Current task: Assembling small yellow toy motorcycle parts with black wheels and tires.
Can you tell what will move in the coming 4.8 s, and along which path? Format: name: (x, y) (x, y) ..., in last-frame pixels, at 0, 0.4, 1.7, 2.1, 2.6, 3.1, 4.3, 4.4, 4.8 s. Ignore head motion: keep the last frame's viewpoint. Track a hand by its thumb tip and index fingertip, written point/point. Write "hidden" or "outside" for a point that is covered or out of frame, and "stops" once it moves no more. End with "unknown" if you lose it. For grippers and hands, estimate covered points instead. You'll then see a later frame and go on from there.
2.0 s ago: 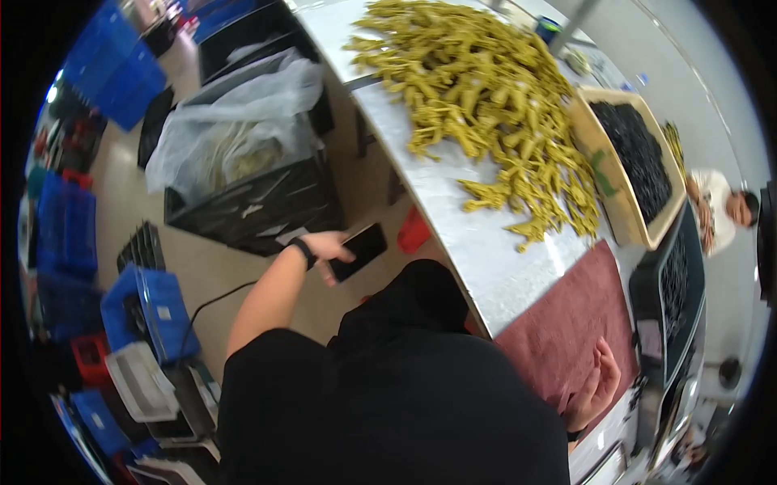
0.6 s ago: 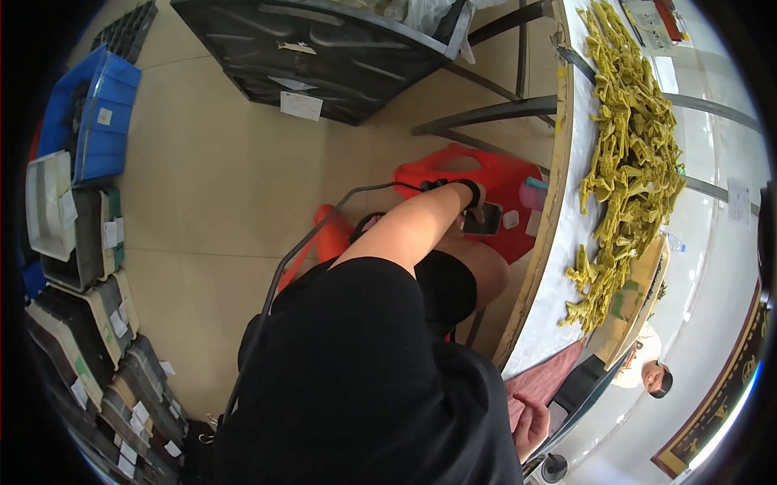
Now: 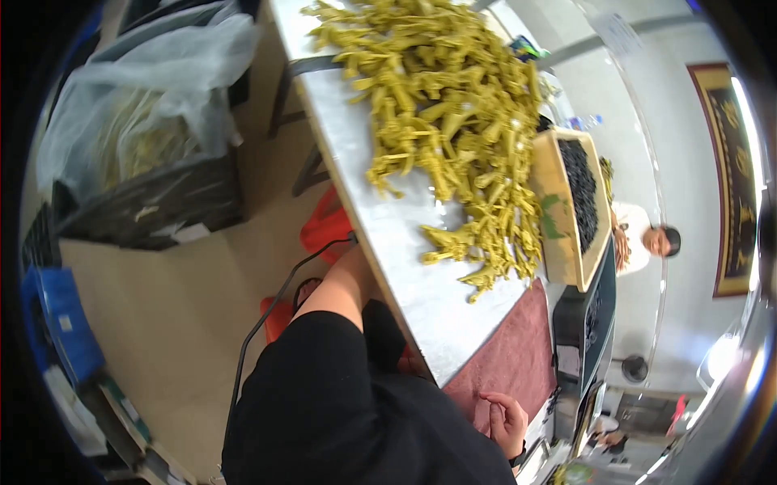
maroon cloth mat: (510, 358) (510, 358) (510, 358) (510, 358) (510, 358) (495, 377) stops
left hand: (427, 270)/(433, 252) (404, 309)/(412, 294) (529, 440)/(538, 436) (531, 477)/(535, 475) (486, 399)/(507, 394) (420, 370)/(464, 356) (435, 383)/(457, 378) (436, 382)/(458, 377) (442, 382)/(461, 377)
right hand: (492, 405)/(490, 398) (482, 408)/(481, 400) (480, 435)/(487, 400) (481, 448)/(530, 402) (511, 417)/(534, 408) (490, 433)/(496, 436) (511, 469)/(510, 470) (512, 468)/(510, 470) (533, 470)/(531, 475)

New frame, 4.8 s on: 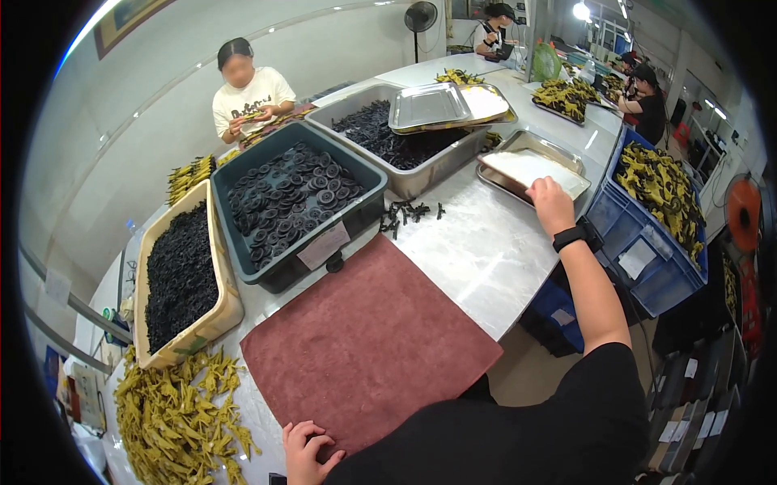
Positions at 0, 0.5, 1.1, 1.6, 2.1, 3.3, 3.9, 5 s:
white-bottomed metal tray: (534, 171) (499, 253) (489, 260) (489, 260) (489, 260) (489, 260) (489, 260) (502, 242)
beige-bottomed metal tray: (543, 150) (543, 150) (543, 150) (532, 168) (536, 165) (638, 163) (659, 174) (660, 183)
right hand: (528, 192)/(537, 192) (481, 320)/(489, 320) (502, 259)/(505, 259) (514, 202)/(521, 202) (520, 196)/(527, 192) (623, 192)/(623, 194) (635, 191)/(646, 187) (477, 283)/(484, 267)

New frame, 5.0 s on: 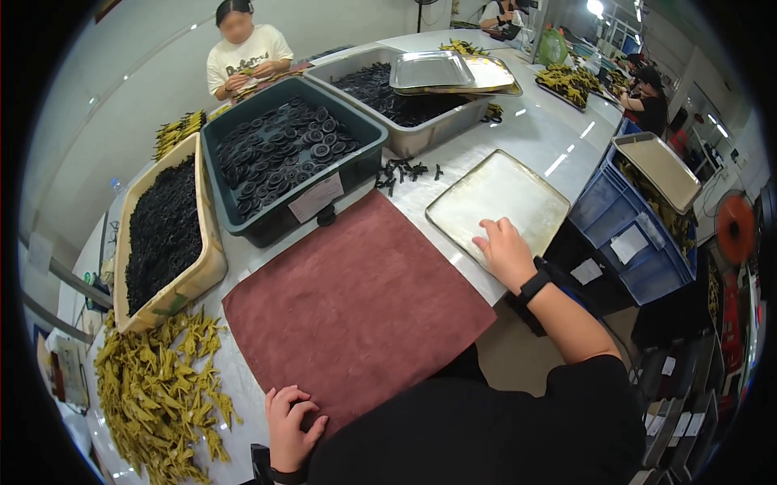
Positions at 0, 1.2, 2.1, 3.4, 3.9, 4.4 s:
maroon cloth mat: (356, 306) (343, 326) (318, 324) stops
left hand: (324, 421)/(312, 413) (333, 448)/(338, 423) (440, 430)/(411, 427) (423, 429)/(431, 411) (424, 425)/(432, 428) (376, 394)/(348, 354)
right hand: (471, 247)/(478, 232) (455, 291)/(444, 275) (294, 423)/(276, 427) (302, 436)/(287, 427) (300, 433)/(289, 429) (335, 389)/(333, 384)

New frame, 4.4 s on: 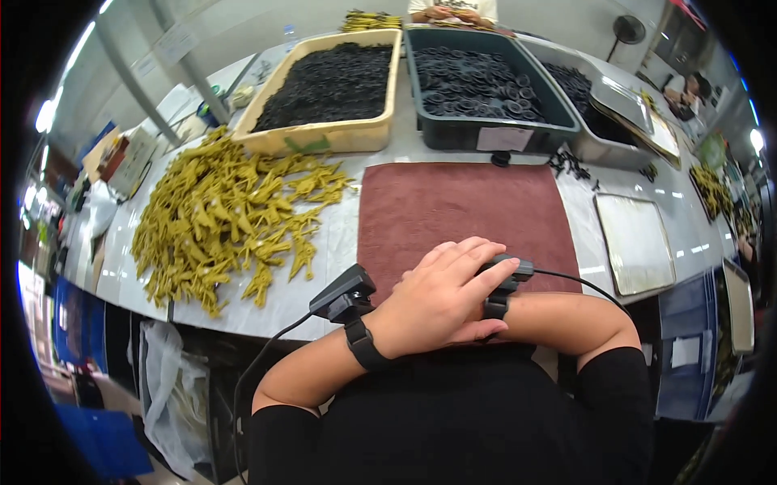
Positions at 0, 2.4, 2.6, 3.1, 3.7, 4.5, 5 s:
yellow toy motorcycle frame: hidden hidden hidden hidden hidden (334, 155) (403, 183)
left hand: (496, 319)/(517, 264) (234, 205)/(213, 191) (243, 205)/(226, 187) (277, 231)/(271, 209) (320, 195)/(317, 170) (330, 174)/(332, 161) (409, 218)/(414, 195)

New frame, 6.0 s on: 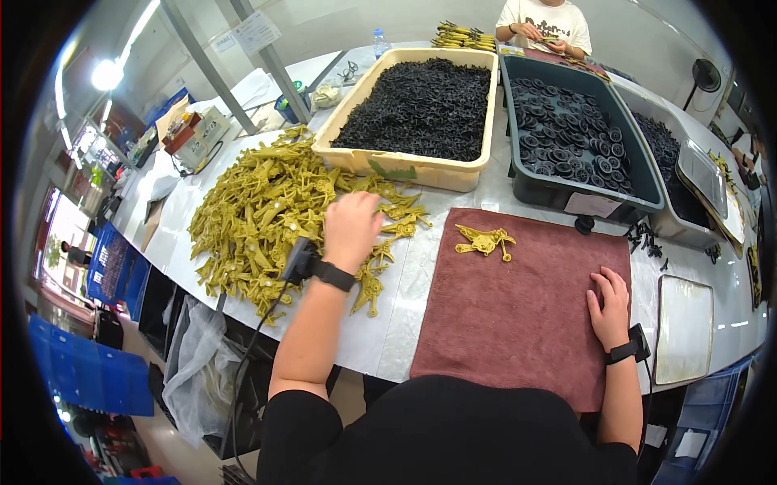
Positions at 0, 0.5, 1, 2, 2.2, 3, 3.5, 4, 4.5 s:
yellow toy motorcycle frame: hidden hidden (422, 217) (510, 313) (510, 326) (551, 253) stops
yellow toy motorcycle frame: hidden hidden hidden hidden hidden hidden hidden (438, 252) (505, 312)
left hand: (383, 220)/(376, 200) (348, 215)/(341, 186) (431, 234)/(430, 188) (517, 328)/(520, 280) (515, 345)/(521, 300) (427, 284)/(424, 262) (345, 249)/(350, 224) (421, 273)/(422, 251) (504, 346)/(519, 288)

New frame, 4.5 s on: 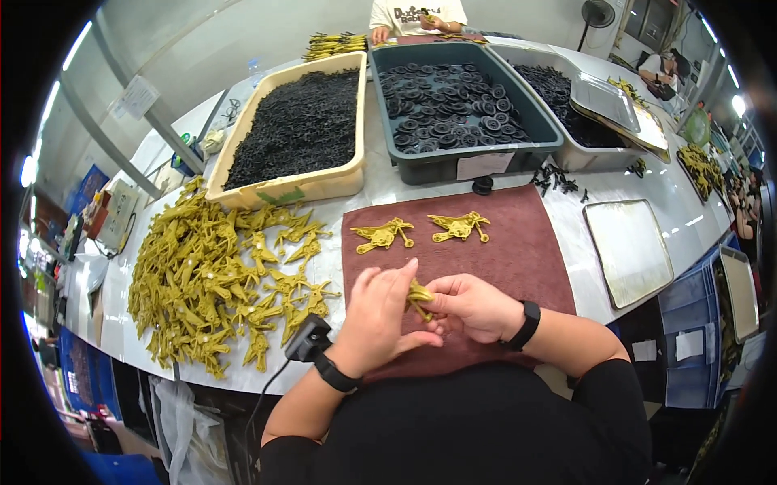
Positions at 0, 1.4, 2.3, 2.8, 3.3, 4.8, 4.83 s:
yellow toy motorcycle frame: (418, 297) (514, 221) stops
yellow toy motorcycle frame: hidden hidden (351, 292) (384, 302) (397, 304) stops
left hand: (432, 329)/(422, 271) (273, 276)/(253, 261) (307, 279)/(327, 297) (412, 332)/(403, 297) (318, 279)/(299, 257) (346, 315)/(302, 270) (350, 318)/(303, 276)
right hand: (423, 298)/(418, 309) (553, 206)/(560, 197) (395, 309)/(379, 300) (397, 317)/(392, 321) (419, 309)/(415, 311) (407, 323)/(387, 332) (407, 322)/(388, 330)

